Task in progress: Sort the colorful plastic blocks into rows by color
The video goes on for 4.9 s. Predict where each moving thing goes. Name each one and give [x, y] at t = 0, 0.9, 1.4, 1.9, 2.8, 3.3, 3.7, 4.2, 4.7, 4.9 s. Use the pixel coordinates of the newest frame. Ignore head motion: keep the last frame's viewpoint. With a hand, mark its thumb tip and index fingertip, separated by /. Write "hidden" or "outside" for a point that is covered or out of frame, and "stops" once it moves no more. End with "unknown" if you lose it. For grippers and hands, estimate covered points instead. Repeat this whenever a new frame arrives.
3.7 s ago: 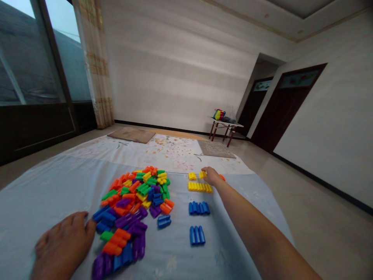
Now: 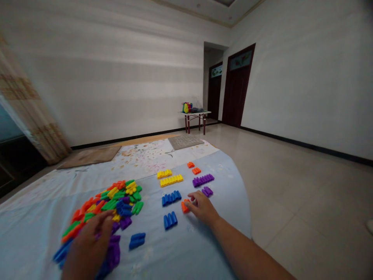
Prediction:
orange three-peg block: [186, 205] [185, 164] [188, 165] stops
blue two-peg block: [126, 212] hidden hidden hidden hidden [128, 229] [132, 230] [147, 210] [157, 205] [158, 204]
left hand: [127, 215]/[128, 210] [188, 167]/[184, 162] [196, 162]/[194, 159] [193, 156]/[188, 152] [126, 216]/[129, 204] [123, 217]/[116, 231] [121, 238]/[140, 222] [149, 220]/[146, 208] [156, 214]/[155, 198] [156, 212]/[157, 200]
right hand: [187, 204]/[187, 198] [190, 202]/[190, 208] unknown

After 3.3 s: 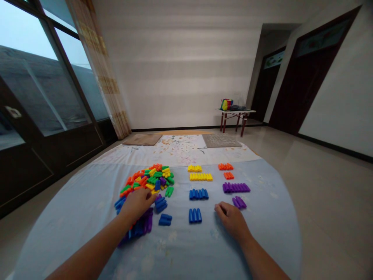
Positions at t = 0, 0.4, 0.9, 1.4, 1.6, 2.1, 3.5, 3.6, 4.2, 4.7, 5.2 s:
blue two-peg block: [161, 205] [163, 207] [177, 195] [185, 194] [186, 193] stops
blue two-peg block: [166, 219] [166, 219] [166, 219] [166, 219] [166, 219] [166, 219] [178, 228] [181, 222] [185, 215] stops
left hand: [158, 194]/[152, 202] [155, 210]/[170, 203] [177, 205]/[176, 193] [183, 201]/[184, 187] [183, 200]/[185, 189] [179, 196]/[177, 190] [178, 233]/[178, 223] [181, 228]/[180, 218] [184, 222]/[184, 211] [173, 214]/[173, 201] [153, 209]/[158, 204]
right hand: [217, 206]/[221, 217] [218, 205]/[221, 216] [218, 205]/[221, 216] [217, 205]/[221, 216] [218, 205]/[222, 216] [218, 206]/[222, 216] [218, 209]/[218, 216] [217, 210]/[217, 215] [218, 213]/[217, 216] stops

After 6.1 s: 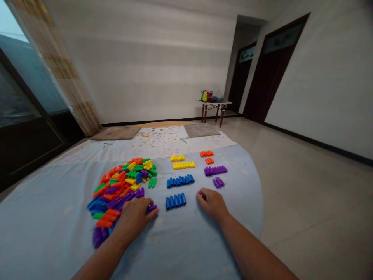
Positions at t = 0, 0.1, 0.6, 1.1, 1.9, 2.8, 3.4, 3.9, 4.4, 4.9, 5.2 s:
purple two-peg block: [151, 208] [152, 208] [151, 211] [149, 209] [217, 167] [222, 170] stops
orange three-peg block: [108, 219] [108, 219] [108, 219] [108, 219] [108, 219] [108, 219] [121, 200] [132, 186] [136, 188] [129, 191] [128, 190]
green three-peg block: [99, 216] [99, 216] [99, 216] [99, 216] [99, 216] [99, 216] [128, 207] [153, 200] [160, 203] [155, 203] [148, 198]
left hand: [155, 210]/[153, 207] [154, 211]/[156, 207] [145, 209]/[146, 202] [143, 210]/[144, 202] [157, 218]/[159, 211] [156, 218]/[160, 217] [101, 235]/[121, 213] [134, 186]/[134, 178] [137, 190]/[137, 182] [131, 192]/[133, 185] [131, 190]/[132, 184]
right hand: [200, 195]/[199, 199] [199, 195]/[198, 198] [194, 196]/[192, 197] [147, 216]/[150, 208] [215, 169]/[214, 165] [181, 190]/[179, 192] [188, 185]/[185, 186] [188, 186]/[185, 187] [166, 202]/[165, 193] [155, 212]/[154, 196] [148, 212]/[146, 194]

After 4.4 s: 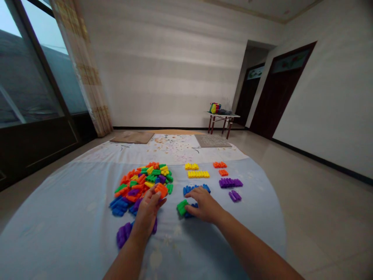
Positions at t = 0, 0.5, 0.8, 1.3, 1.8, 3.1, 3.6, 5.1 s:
orange three-peg block: [161, 191] [157, 192] [156, 191] [167, 194] [191, 185] [228, 171] stops
green three-peg block: [183, 208] [177, 208] [171, 202] [175, 221] stops
left hand: [162, 192]/[159, 185] [157, 193]/[156, 187] [156, 192]/[155, 186] [166, 195]/[165, 187] [178, 202]/[178, 195] [178, 207]/[181, 204] [173, 208]/[176, 200] [160, 206]/[157, 195]
right hand: [186, 208]/[185, 199] [174, 217]/[172, 201] [168, 216]/[166, 198] [172, 205]/[173, 191] [194, 193]/[194, 181] [231, 168]/[229, 166] [207, 193]/[203, 192] [209, 200]/[204, 196]

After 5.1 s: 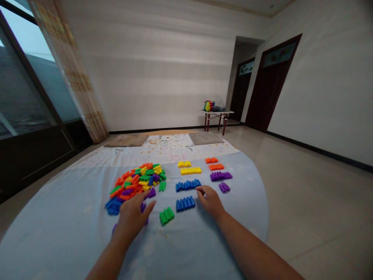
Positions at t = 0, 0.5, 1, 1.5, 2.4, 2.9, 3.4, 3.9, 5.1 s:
blue two-peg block: [180, 205] [180, 205] [180, 205] [180, 205] [180, 205] [180, 205] [179, 202] [179, 195] [179, 197]
green three-peg block: [167, 215] [167, 215] [167, 215] [167, 215] [167, 215] [167, 215] [167, 215] [167, 215] [184, 213]
blue three-peg block: [189, 202] [189, 202] [189, 202] [189, 202] [189, 202] [189, 202] [188, 200] [188, 195] [187, 196]
left hand: [152, 203]/[149, 193] [94, 212]/[101, 211] [128, 193]/[130, 191] [176, 185]/[176, 188] [183, 187]/[177, 178] [181, 186]/[174, 179] [179, 208]/[179, 197] [179, 198]/[175, 188] [104, 207]/[108, 204]
right hand: [199, 194]/[194, 191] [175, 211]/[170, 198] [196, 187]/[198, 177] [199, 188]/[197, 179] [193, 188]/[195, 179] [193, 185]/[196, 178] [194, 208]/[195, 201] [192, 201]/[194, 196] [186, 222]/[179, 206]

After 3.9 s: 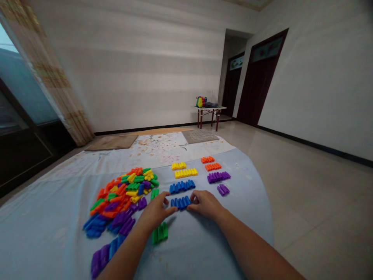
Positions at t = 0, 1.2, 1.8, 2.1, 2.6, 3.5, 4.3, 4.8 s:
green three-peg block: [160, 233] [181, 227] [186, 230] stops
blue two-peg block: [114, 251] [114, 251] [114, 251] [114, 251] [124, 239] [140, 221] [196, 196] [195, 199]
purple three-peg block: [100, 260] [100, 260] [100, 260] [100, 260] [100, 266] [136, 239] stops
left hand: [174, 207]/[170, 196] [80, 230]/[86, 225] [81, 231]/[88, 224] [83, 230]/[90, 224] [83, 231]/[91, 225] [85, 231]/[91, 225] [85, 229]/[91, 224] [92, 227]/[97, 219]
right hand: [189, 209]/[191, 202] [184, 237]/[175, 218] [197, 217]/[195, 212] [185, 215]/[183, 210] outside/[101, 254] [140, 230]/[141, 215] [200, 201]/[198, 194] [198, 203]/[195, 197]

